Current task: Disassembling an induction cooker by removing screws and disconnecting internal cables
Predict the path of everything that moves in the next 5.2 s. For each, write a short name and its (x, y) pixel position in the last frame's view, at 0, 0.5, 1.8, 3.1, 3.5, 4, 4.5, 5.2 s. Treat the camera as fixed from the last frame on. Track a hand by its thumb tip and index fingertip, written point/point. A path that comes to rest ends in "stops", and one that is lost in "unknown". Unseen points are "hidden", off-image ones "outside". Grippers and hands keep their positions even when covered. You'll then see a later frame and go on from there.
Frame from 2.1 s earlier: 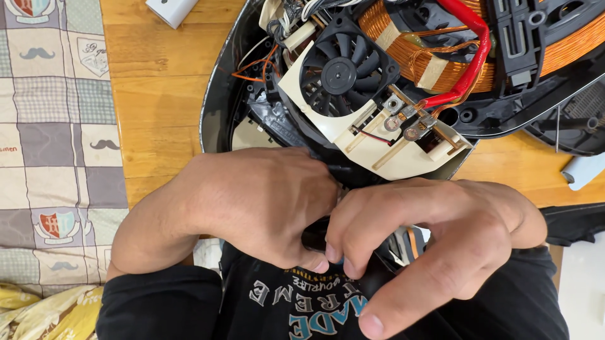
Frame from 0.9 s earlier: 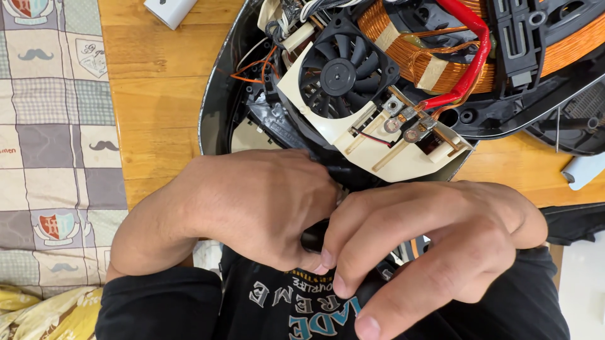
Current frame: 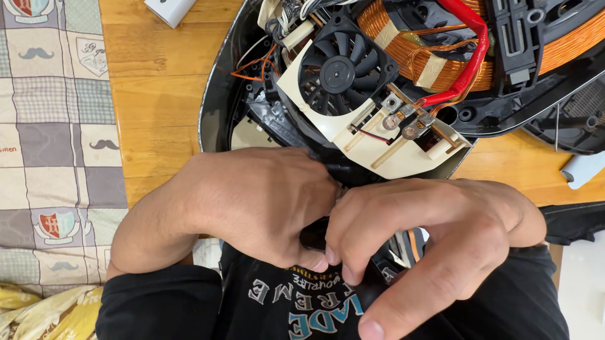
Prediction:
right hand: (384, 326)/(374, 326) (381, 327)/(369, 326) (392, 330)/(386, 329) (391, 326)/(379, 330) (384, 310)/(380, 330) (393, 319)/(385, 325) (400, 307)/(380, 319) (388, 305)/(382, 327)

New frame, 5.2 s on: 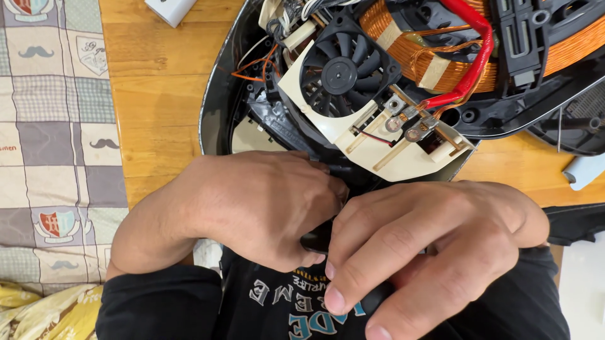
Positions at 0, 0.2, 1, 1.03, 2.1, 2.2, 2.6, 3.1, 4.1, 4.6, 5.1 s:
black-handled screwdriver: (373, 297) (374, 296) (374, 302) (374, 302) (365, 284) (369, 281) (372, 285) (380, 283) (395, 272) (391, 290) (381, 286)
left hand: (312, 260)/(311, 232) (313, 259)/(308, 232) (309, 262)/(305, 234) (309, 262)/(307, 235) (311, 260)/(317, 231) (314, 256)/(311, 221) (313, 262)/(306, 231) (313, 258)/(303, 234) (309, 258)/(305, 236) (310, 256)/(298, 231) (310, 254)/(303, 226)
right hand: (389, 308)/(382, 331) (383, 297)/(384, 331) (387, 299)/(385, 332) (391, 307)/(384, 334) (387, 311)/(383, 312) (387, 308)/(382, 308) (385, 328)/(389, 321) (391, 329)/(390, 323) (406, 322)/(419, 273) (424, 311)/(408, 318) (407, 317)/(396, 318)

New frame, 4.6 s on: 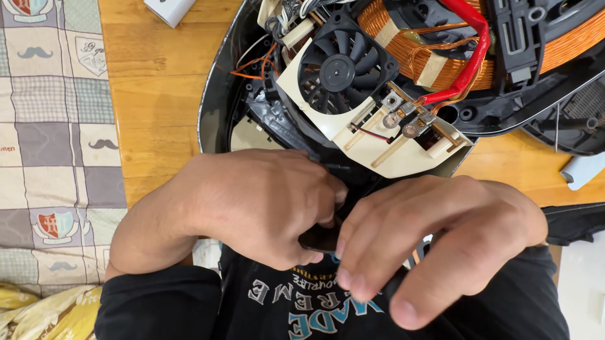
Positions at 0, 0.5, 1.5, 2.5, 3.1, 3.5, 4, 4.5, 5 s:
black-handled screwdriver: (389, 286) (380, 282) (381, 289) (368, 295) (367, 292) (368, 283) (368, 282) (373, 286) (375, 290)
left hand: (309, 255)/(297, 230) (309, 253)/(302, 225) (311, 255)/(302, 232) (309, 258)/(296, 234) (304, 260)/(301, 233) (306, 258)/(322, 220) (310, 257)/(323, 224) (309, 256)/(330, 223) (310, 258)/(327, 227)
right hand: (422, 307)/(407, 314) (406, 312)/(395, 314) (398, 334)/(392, 327) (398, 300)/(375, 320) (396, 314)/(377, 325) (395, 312)/(382, 319) (398, 303)/(379, 317) (389, 331)/(389, 321) (392, 336)/(387, 328)

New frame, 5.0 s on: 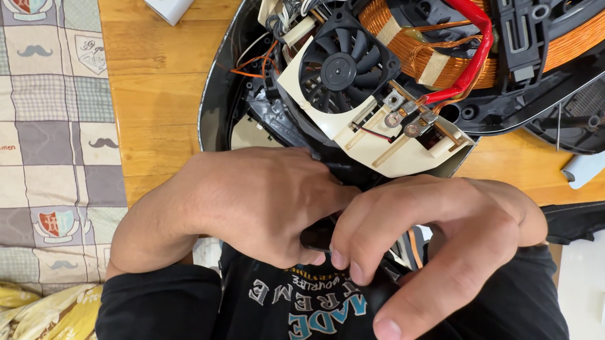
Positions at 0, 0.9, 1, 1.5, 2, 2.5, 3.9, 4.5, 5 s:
left hand: (311, 256)/(328, 225) (316, 260)/(320, 236) (316, 260)/(320, 231) (312, 262)/(305, 228) (314, 261)/(302, 229) (315, 258)/(301, 230) (318, 260)/(302, 222) (315, 262)/(303, 230) (314, 261)/(304, 228)
right hand: (395, 334)/(390, 326) (390, 326)/(382, 322) (391, 334)/(383, 326) (389, 279)/(381, 325) (394, 323)/(382, 327) (397, 319)/(388, 329) (403, 310)/(382, 321) (398, 337)/(395, 327) (397, 336)/(398, 328)

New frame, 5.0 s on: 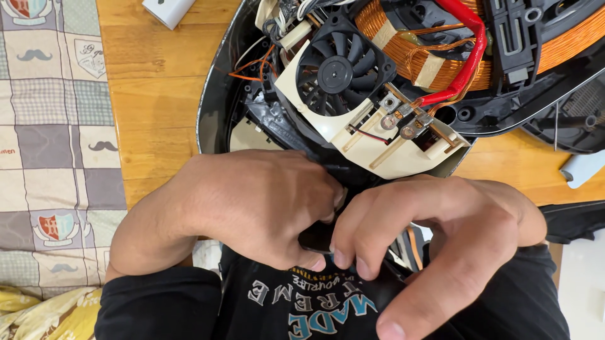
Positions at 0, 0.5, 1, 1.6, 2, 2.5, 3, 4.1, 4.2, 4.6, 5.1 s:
black-handled screwdriver: (383, 287) (377, 292) (377, 290) (385, 293) (385, 284) (378, 286) (371, 287) (372, 286) (371, 283) (373, 288) (372, 290)
right hand: (395, 334)/(397, 326) (393, 329)/(387, 328) (385, 333)/(390, 324) (396, 331)/(392, 323) (397, 326)/(401, 298) (396, 310)/(378, 308) (397, 303)/(381, 327) (382, 330)/(387, 324) (394, 300)/(383, 315) (386, 338)/(387, 327) (383, 334)/(384, 326)

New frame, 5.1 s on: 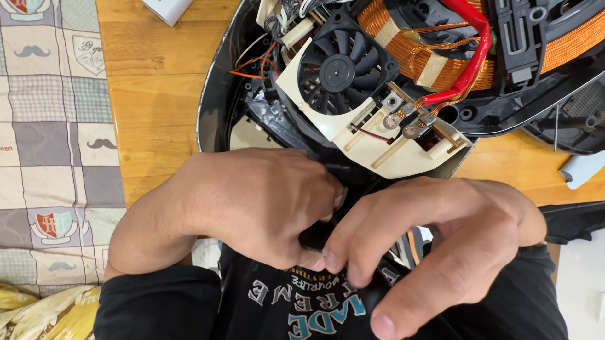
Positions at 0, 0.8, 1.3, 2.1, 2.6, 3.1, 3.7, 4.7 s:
black-handled screwdriver: (373, 286) (372, 285) (371, 282) (373, 275) (374, 277) (377, 274) (378, 274) (372, 278)
left hand: (316, 260)/(299, 225) (316, 262)/(301, 229) (315, 260)/(301, 224) (317, 258)/(303, 224) (317, 260)/(304, 228) (314, 261)/(310, 229) (318, 260)/(306, 230) (317, 260)/(303, 229)
right hand: (385, 330)/(386, 322) (399, 303)/(384, 319) (392, 317)/(380, 317) (400, 295)/(384, 311) (385, 313)/(384, 312) (385, 311)/(386, 308) (396, 312)/(387, 311) (402, 288)/(384, 312)

